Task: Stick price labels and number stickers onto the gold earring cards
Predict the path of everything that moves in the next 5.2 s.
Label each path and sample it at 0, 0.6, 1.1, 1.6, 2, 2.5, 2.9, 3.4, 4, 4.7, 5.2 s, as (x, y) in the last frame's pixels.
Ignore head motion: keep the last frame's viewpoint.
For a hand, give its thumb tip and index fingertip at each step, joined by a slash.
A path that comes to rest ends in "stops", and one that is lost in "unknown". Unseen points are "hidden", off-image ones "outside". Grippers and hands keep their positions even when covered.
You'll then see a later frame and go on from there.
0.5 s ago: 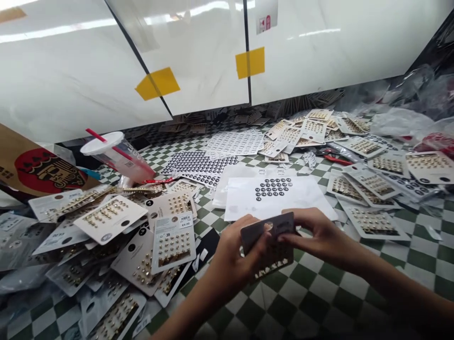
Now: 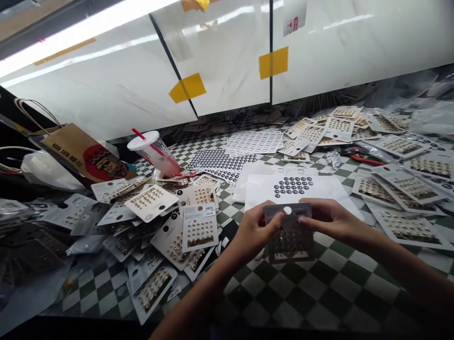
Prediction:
gold earring card: (289, 232) (294, 236) (298, 257) (319, 248) (323, 272) stops
white sheet with a few black number stickers: (298, 194) (298, 194) (298, 194) (298, 194) (298, 194) (298, 194) (269, 180) (272, 192) (272, 190) (304, 197) (304, 197)
left hand: (286, 214)/(284, 220) (287, 217)/(287, 219) (292, 229)/(298, 213) (306, 230)/(304, 235) (305, 221)/(303, 212) (265, 202)/(275, 201) (266, 199)/(272, 200) (239, 176)/(270, 181) (281, 206)/(279, 201) (293, 208)/(288, 215) (287, 208)/(284, 215)
right hand: (297, 220)/(303, 224) (295, 216)/(301, 222) (293, 221)/(291, 230) (315, 178)/(307, 183) (306, 210)/(296, 191) (297, 193)/(292, 188) (295, 192)/(282, 189) (302, 200)/(284, 198) (294, 201)/(295, 198) (297, 212)/(296, 219) (302, 209)/(306, 209)

